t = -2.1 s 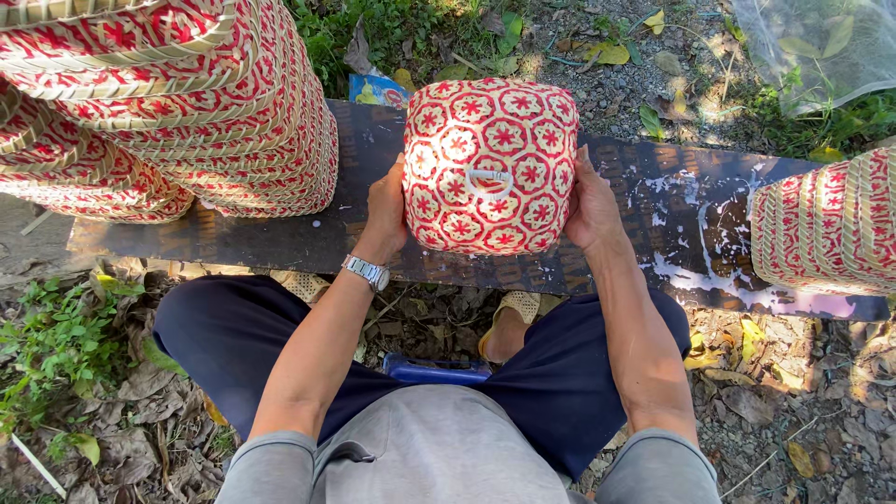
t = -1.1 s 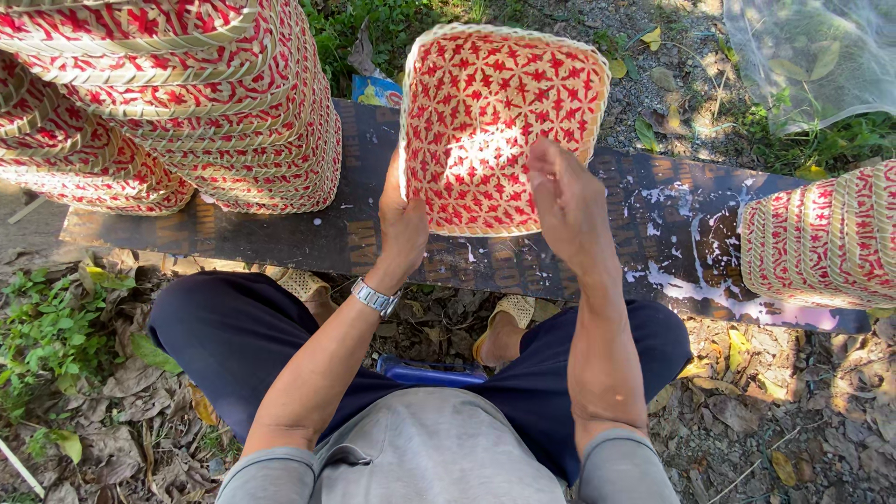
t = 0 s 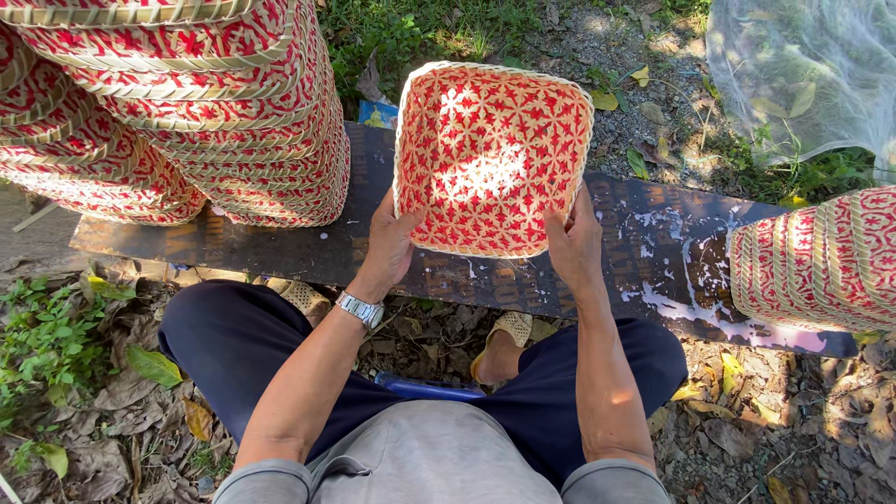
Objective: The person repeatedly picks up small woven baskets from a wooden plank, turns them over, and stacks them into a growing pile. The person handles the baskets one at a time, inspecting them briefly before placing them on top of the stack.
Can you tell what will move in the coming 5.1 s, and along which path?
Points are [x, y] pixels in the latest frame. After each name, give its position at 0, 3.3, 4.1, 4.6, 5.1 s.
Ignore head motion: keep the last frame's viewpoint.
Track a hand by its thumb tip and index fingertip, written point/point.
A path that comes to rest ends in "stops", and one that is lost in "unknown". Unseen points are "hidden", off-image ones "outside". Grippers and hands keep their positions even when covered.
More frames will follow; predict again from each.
left hand: [422, 208]/[418, 174] outside unknown
right hand: [551, 209]/[565, 171] [516, 266]/[524, 248] [514, 275]/[508, 255] [544, 250]/[553, 228] [781, 249]/[821, 242]

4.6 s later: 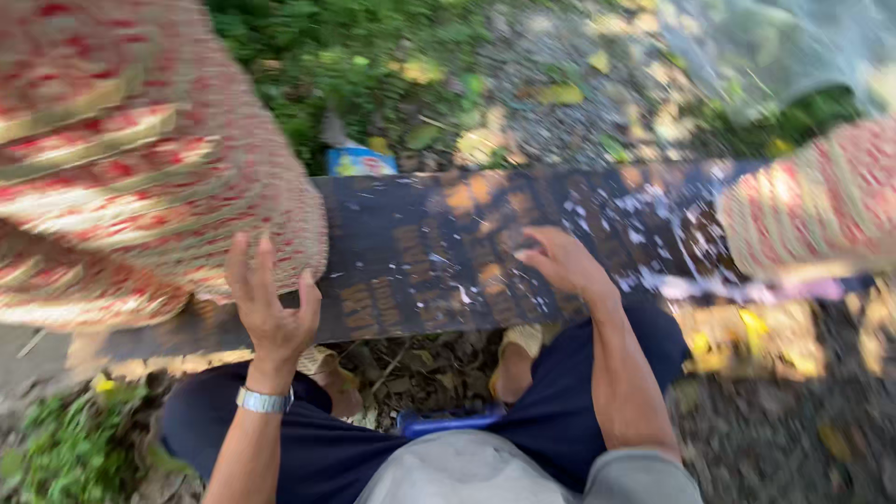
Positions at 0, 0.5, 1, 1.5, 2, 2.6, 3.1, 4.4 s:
red and cream woven basket with white loop: [865, 189] [865, 189] [865, 189] outside [733, 89] [510, 218] stops
left hand: [305, 273]/[265, 238] [398, 309]/[393, 282] [395, 303]/[391, 282] [400, 304]/[398, 284] [446, 289]/[444, 264] [303, 321]/[282, 296] [104, 412]/[71, 402] [375, 401]/[372, 411]
right hand: [522, 256]/[527, 230] [761, 199]/[799, 185] outside outside outside [545, 167]/[549, 179] [666, 213]/[661, 203] [514, 369]/[515, 377]

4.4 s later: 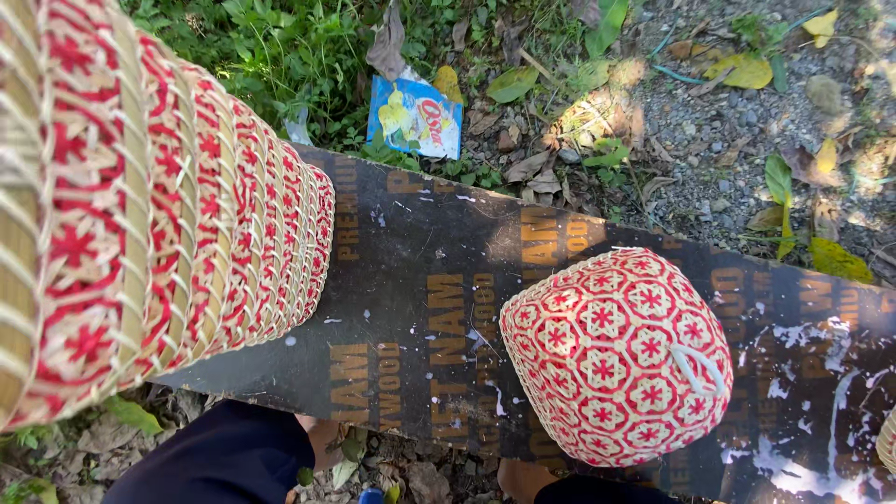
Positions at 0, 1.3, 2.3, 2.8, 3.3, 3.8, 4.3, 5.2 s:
red and cream woven basket with white loop: [616, 356] [616, 356] [616, 356] [616, 356] [616, 356] [616, 356] [584, 369] [564, 328]
left hand: [346, 423]/[342, 429] [108, 471]/[72, 436] [372, 478]/[363, 448] outside/[400, 490] outside outside/[416, 486] [421, 426]/[427, 380] [457, 387]/[472, 370]
right hand: [515, 449]/[511, 454] outside/[781, 501] outside outside outside/[462, 492] outside/[500, 462] [659, 351]/[680, 355] [761, 317]/[716, 321]

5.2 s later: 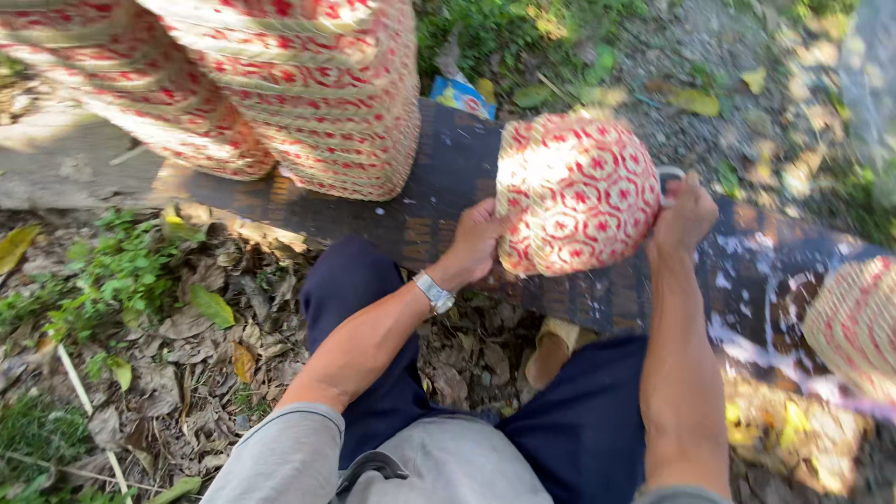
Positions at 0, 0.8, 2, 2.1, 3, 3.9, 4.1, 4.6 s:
red and cream woven basket with white loop: [577, 193] [572, 199] [596, 201] [583, 207] [580, 220] [576, 237] [576, 242] [652, 222]
red and cream woven basket with white loop: hidden hidden [526, 172] [514, 181] [522, 196] [519, 218] [522, 225] [493, 160]
left hand: [514, 210]/[521, 207] [484, 156]/[507, 147] [526, 195]/[535, 198] [518, 186]/[529, 188] [533, 190]/[549, 199] [540, 206]/[558, 211] [541, 211]/[558, 211] [455, 154]/[471, 131]
right hand: [694, 174]/[670, 188] [680, 177]/[670, 180] [545, 231]/[558, 189] [534, 245]/[547, 204] [545, 215]/[568, 172] [549, 207]/[561, 165] [578, 198]/[590, 161] [726, 223]/[756, 192]

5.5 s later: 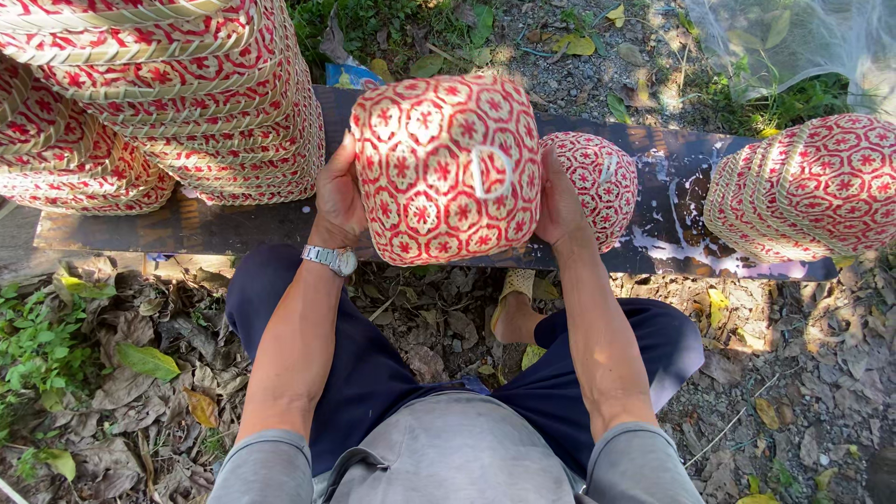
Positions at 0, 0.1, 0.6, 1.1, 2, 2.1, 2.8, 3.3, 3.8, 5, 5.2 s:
red and cream woven basket with white loop: [445, 168] [452, 168] [482, 147] [487, 148] [465, 147] [485, 152] [478, 151] [479, 151] [463, 134] [468, 159] [466, 153]
left hand: [346, 135]/[381, 118] [357, 138]/[381, 119] [416, 170]/[391, 124] [399, 155]/[394, 130] [401, 191]/[384, 122] [407, 199]/[393, 125] [407, 201]/[395, 131] [407, 201]/[395, 128] [399, 195]/[378, 132] [399, 177]/[399, 144] [391, 173]/[394, 141]
right hand: [553, 151]/[514, 147] [551, 156]/[521, 146] [536, 158]/[528, 149] [525, 164]/[524, 160] [484, 192]/[468, 162] [474, 187]/[450, 154] [472, 160]/[462, 145] [474, 167]/[457, 153] [529, 144]/[540, 120] [546, 147]/[540, 122] [570, 147]/[550, 127]

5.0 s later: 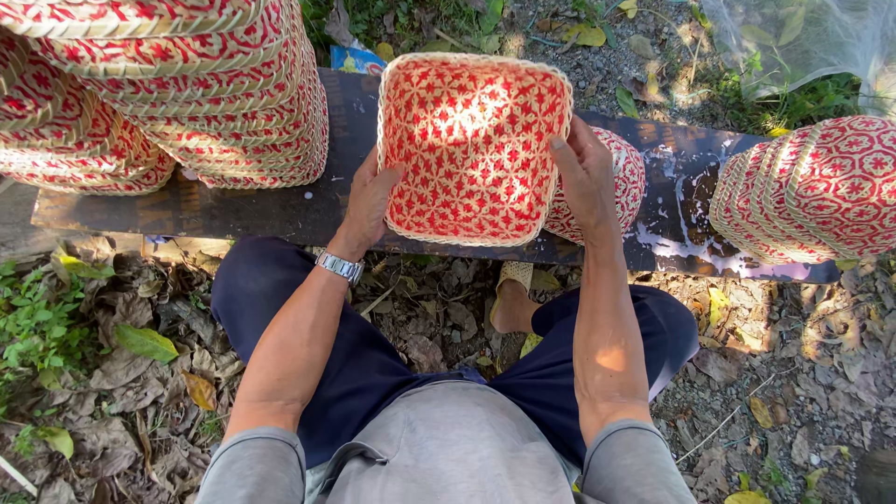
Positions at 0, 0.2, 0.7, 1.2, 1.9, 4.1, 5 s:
red and cream woven basket with white loop: [473, 150] [472, 144] [490, 142] [455, 110] [499, 111] outside outside
left hand: [402, 167]/[403, 133] [395, 163]/[398, 130] [409, 176]/[394, 126] [391, 162]/[410, 148] [388, 156]/[402, 133] outside outside
right hand: [554, 139]/[548, 113] [578, 140]/[558, 118] [480, 141]/[476, 124] [588, 144]/[571, 136] [598, 95]/[592, 95] outside outside

